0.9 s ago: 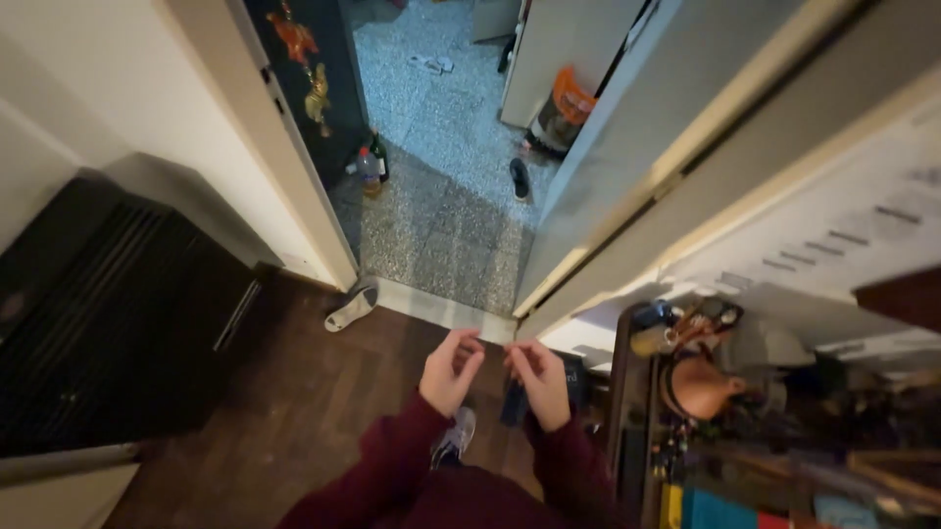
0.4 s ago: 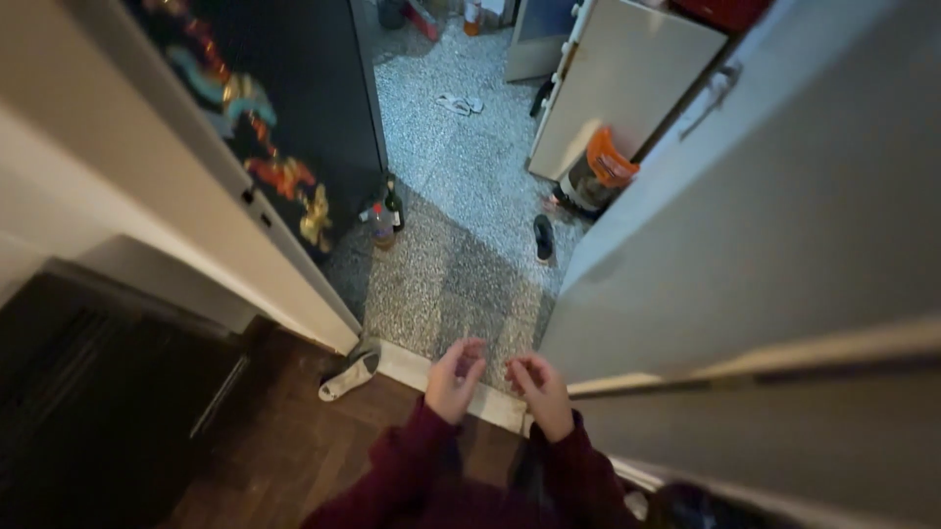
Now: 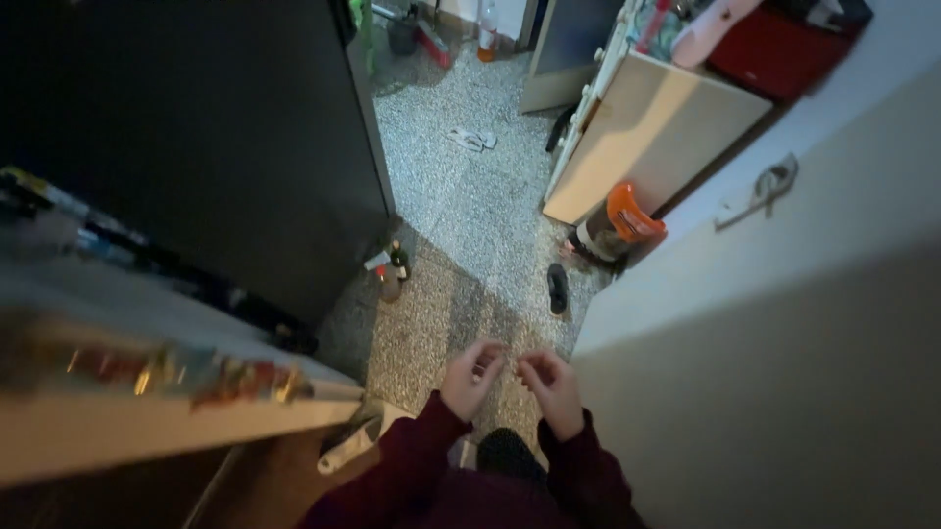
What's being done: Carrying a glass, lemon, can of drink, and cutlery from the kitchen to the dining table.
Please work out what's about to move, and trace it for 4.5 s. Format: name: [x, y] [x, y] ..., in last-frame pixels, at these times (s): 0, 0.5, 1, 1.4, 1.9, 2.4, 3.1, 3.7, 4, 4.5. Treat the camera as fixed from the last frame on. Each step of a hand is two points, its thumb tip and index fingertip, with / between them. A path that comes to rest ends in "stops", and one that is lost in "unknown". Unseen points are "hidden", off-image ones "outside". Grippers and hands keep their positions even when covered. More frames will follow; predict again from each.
left hand: [501, 362]/[502, 347] [536, 194]/[538, 193] [499, 91]/[501, 90] outside outside outside outside outside outside outside
right hand: [524, 362]/[520, 359] [551, 197]/[549, 198] [518, 100]/[517, 103] [459, 8]/[458, 7] outside outside outside outside outside outside

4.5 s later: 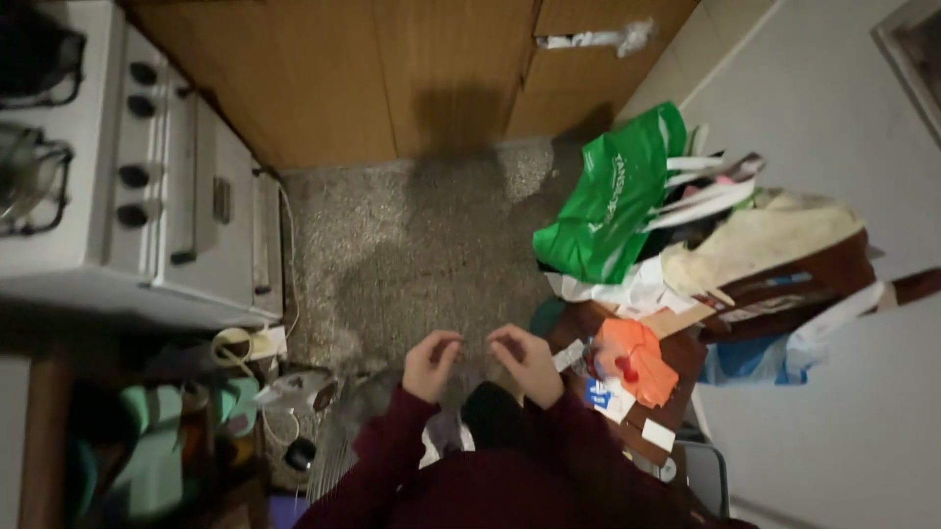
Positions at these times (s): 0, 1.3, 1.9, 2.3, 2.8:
wooden drawer with plastic bags: [585, 65] [585, 65] [602, 74] [602, 90] [600, 109]
left hand: [455, 344]/[457, 339] [560, 103]/[566, 85] [578, 97]/[575, 89] [576, 128]/[575, 123] [577, 156]/[576, 153]
right hand: [492, 349]/[491, 343] [598, 84]/[602, 66] [598, 95]/[595, 83] [600, 117]/[597, 114] [601, 151]/[599, 149]

